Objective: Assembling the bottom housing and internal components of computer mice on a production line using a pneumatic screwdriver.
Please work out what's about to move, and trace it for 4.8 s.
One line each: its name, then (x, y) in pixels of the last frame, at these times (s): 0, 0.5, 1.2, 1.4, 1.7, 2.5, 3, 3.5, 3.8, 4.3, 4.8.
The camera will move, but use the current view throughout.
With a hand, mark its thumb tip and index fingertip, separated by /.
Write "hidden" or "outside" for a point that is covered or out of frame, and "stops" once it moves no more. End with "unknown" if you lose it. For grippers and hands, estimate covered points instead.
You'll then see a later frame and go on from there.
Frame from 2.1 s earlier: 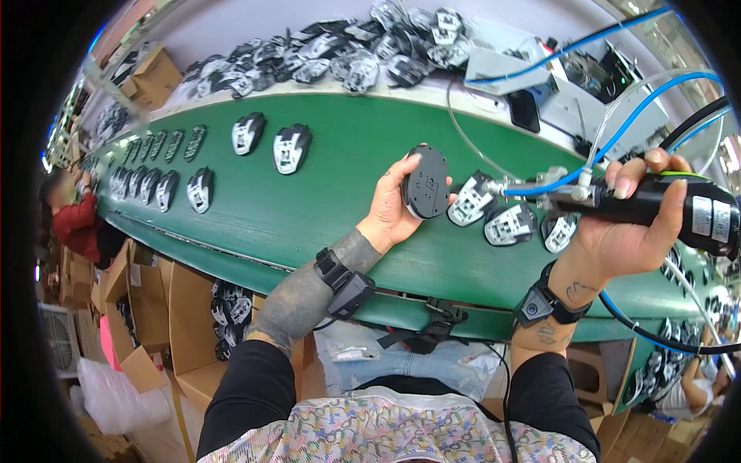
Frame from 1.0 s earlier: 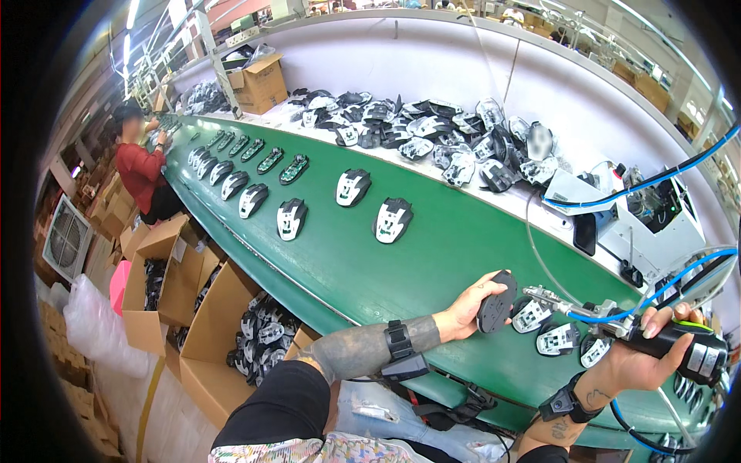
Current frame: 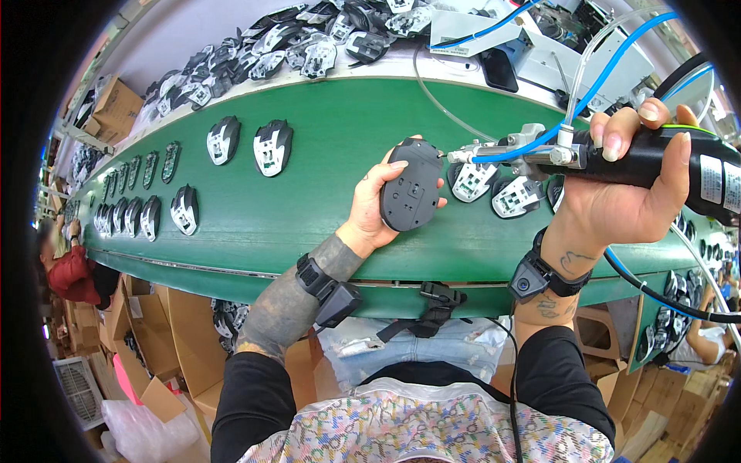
black pneumatic screwdriver: (631, 157) (619, 163) (595, 166) (597, 167) (578, 159) (645, 181) (597, 171) (623, 159) (630, 153) (650, 156) (643, 149)
black and white mouse: (411, 184) (388, 169) (382, 164) (380, 164) (381, 163) (374, 159) (387, 167) (442, 178) stops
black and white mouse: (272, 147) (272, 147) (272, 147) (272, 147) (272, 147) (272, 147) (272, 147) (272, 147) (300, 132) (390, 176) (389, 180)
left hand: (401, 164)/(422, 141) (379, 143)/(394, 131) (370, 139)/(386, 122) (368, 139)/(385, 121) (367, 137)/(386, 121) (365, 134)/(377, 125) (376, 140)/(396, 130) (375, 127)/(355, 96) (325, 136)/(306, 109) (378, 150)/(413, 143) (383, 158)/(407, 135)
right hand: (684, 157)/(676, 107) (702, 165)/(686, 111) (679, 164)/(652, 85) (679, 165)/(653, 86) (660, 144)/(630, 68) (730, 205)/(708, 116) (705, 191)/(667, 85) (708, 156)/(670, 64) (713, 153)/(689, 80) (728, 189)/(717, 121) (725, 169)/(708, 101)

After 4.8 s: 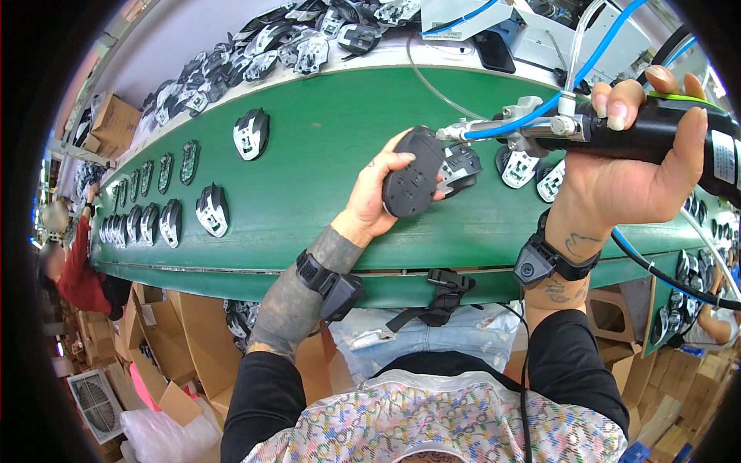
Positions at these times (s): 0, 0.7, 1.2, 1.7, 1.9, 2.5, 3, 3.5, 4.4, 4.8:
black pneumatic screwdriver: (625, 128) (621, 124) (616, 124) (586, 145) (587, 145) (624, 155) (590, 153) (603, 126) (620, 112) (665, 133)
black and white mouse: (413, 172) (397, 161) (402, 165) (372, 153) (380, 151) (389, 157) (397, 154) (361, 134) stops
black and white mouse: (251, 134) (251, 134) (251, 134) (251, 134) (251, 134) (251, 134) (251, 134) (251, 134) (298, 131) (314, 134)
left hand: (405, 154)/(424, 133) (377, 142)/(414, 134) (383, 145)/(417, 132) (354, 131)/(380, 124) (359, 129)/(389, 121) (374, 134)/(396, 135) (381, 135)/(402, 132) (290, 112)/(254, 98) (332, 143)/(313, 113) (352, 123)/(336, 103)
right hand: (698, 135)/(679, 80) (698, 133)/(679, 74) (690, 123)/(671, 66) (685, 148)/(650, 50) (676, 134)/(632, 39) (722, 186)/(696, 85) (703, 171)/(661, 54) (672, 97)/(633, 27) (689, 82)/(655, 20) unknown

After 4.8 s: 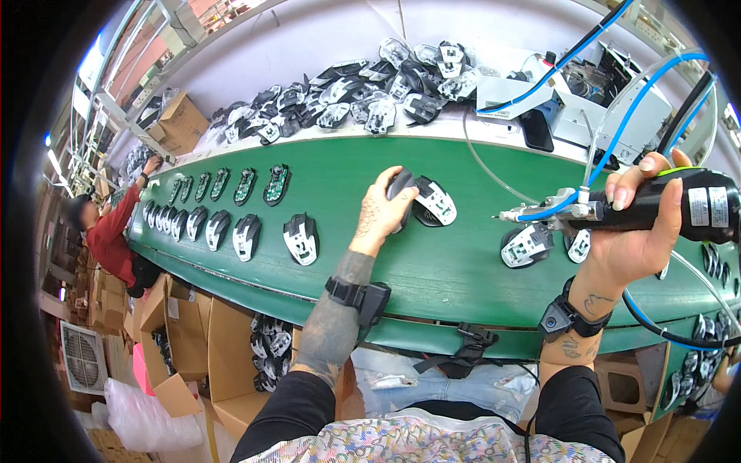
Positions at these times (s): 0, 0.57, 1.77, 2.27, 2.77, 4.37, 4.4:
black pneumatic screwdriver: (637, 206) (637, 198) (639, 201) (630, 194) (626, 201) (582, 200) (580, 199)
black and white mouse: (399, 197) (457, 223) (444, 214) (447, 220) (413, 207) stops
left hand: (415, 188)/(402, 168) (444, 201)/(468, 196) (428, 192)/(448, 179) (430, 200)/(458, 179) (417, 184)/(427, 170) (420, 189)/(435, 180) (420, 189)/(436, 179)
right hand: (677, 191)/(671, 147) (697, 205)/(683, 149) (704, 204)/(689, 147) (695, 191)/(680, 139) (706, 201)/(686, 132) (659, 177)/(636, 107) (657, 176)/(633, 105)

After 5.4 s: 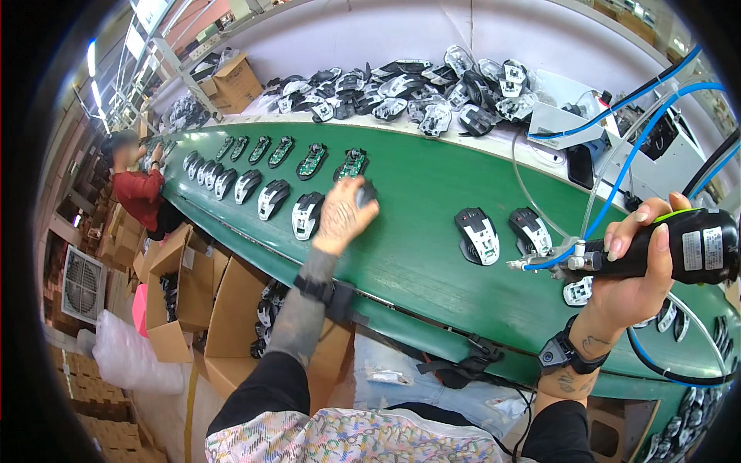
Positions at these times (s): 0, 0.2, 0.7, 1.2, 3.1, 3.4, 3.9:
black and white mouse housing: (364, 196) (349, 166) (355, 172) (354, 178) (484, 259) (483, 263) (472, 247)
black and white mouse housing: (307, 215) (307, 215) (307, 215) (305, 217) (340, 170) stops
left hand: (375, 206)/(363, 179) (358, 171)/(350, 148) (371, 178)/(364, 158) (346, 208)/(323, 180) (484, 238)/(504, 236) (482, 240)/(504, 243) (475, 227)/(484, 214)
right hand: (661, 232)/(670, 186) (657, 235)/(670, 188) (655, 229)/(667, 186) (650, 226)/(661, 183) (688, 247)/(687, 212) (686, 254)/(685, 214) (698, 258)/(694, 214)

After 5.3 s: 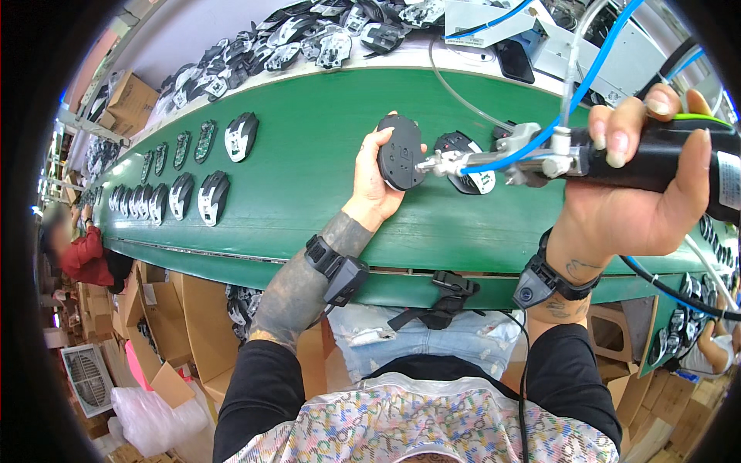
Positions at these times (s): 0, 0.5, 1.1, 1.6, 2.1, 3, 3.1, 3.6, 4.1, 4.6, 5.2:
black pneumatic screwdriver: (623, 154) (591, 153) (614, 161) (605, 162) (595, 131) (630, 130) (646, 134) (657, 128) (659, 125) (646, 121) (648, 135)
black and white mouse housing: (399, 152) (400, 155) (406, 158) (410, 160) (476, 141) stops
black and white mouse housing: (241, 137) (241, 137) (241, 137) (241, 137) (241, 137) (384, 129) (389, 136) (444, 160) (431, 154) (430, 153) (397, 134)
left hand: (388, 129)/(398, 115) (381, 131)/(402, 113) (396, 134)/(409, 124) (404, 137)/(419, 125) (402, 116)/(374, 92) (408, 97)/(408, 79) (419, 111)/(423, 87) (434, 146)/(460, 142) (422, 137)/(438, 119) (411, 133)/(438, 114) (385, 113)/(399, 102)
right hand: (702, 163)/(681, 94) (668, 135)/(633, 54) (704, 173)/(682, 85) (697, 171)/(666, 71) (646, 97)/(627, 36) (685, 97)/(671, 68) (694, 108)/(680, 77) unknown

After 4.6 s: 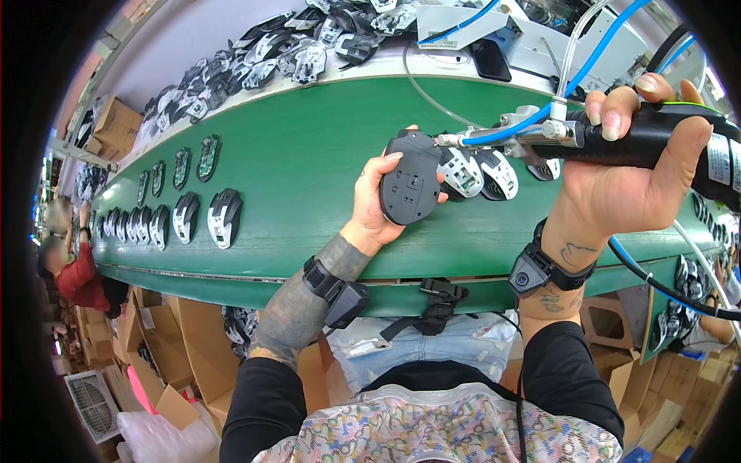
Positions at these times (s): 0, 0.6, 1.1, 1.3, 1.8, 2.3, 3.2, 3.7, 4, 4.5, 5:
black pneumatic screwdriver: (619, 135) (620, 152) (587, 146) (579, 136) (605, 154) (583, 141) (611, 128) (609, 121) (593, 119) (593, 113) (624, 136)
black and white mouse housing: (410, 177) (380, 157) (378, 161) (381, 160) (395, 165) (399, 179) (394, 204) stops
black and white mouse housing: (223, 216) (223, 216) (223, 216) (223, 216) (223, 216) (223, 216) (218, 143) (219, 158) (219, 158) (228, 151) (331, 135)
black and white mouse housing: (185, 216) (185, 216) (185, 216) (185, 216) (185, 216) (185, 216) (185, 216) (194, 209) (181, 165) stops
left hand: (392, 153)/(418, 131) (367, 133)/(380, 120) (362, 139)/(382, 116) (367, 136)/(384, 118) (383, 141)/(396, 128) (408, 142)/(397, 118) (237, 139)/(217, 124) (214, 210)/(191, 193) (198, 164)/(176, 156) (240, 139)/(220, 123) (336, 111)/(347, 99)
right hand: (707, 157)/(681, 89) (720, 182)/(686, 89) (697, 164)/(647, 61) (693, 145)/(635, 44) (718, 176)/(668, 69) (679, 114)/(619, 32) (681, 96)/(641, 31) (680, 91)/(639, 30) (653, 82)/(624, 26) (658, 76)/(621, 21) (691, 110)/(666, 61)

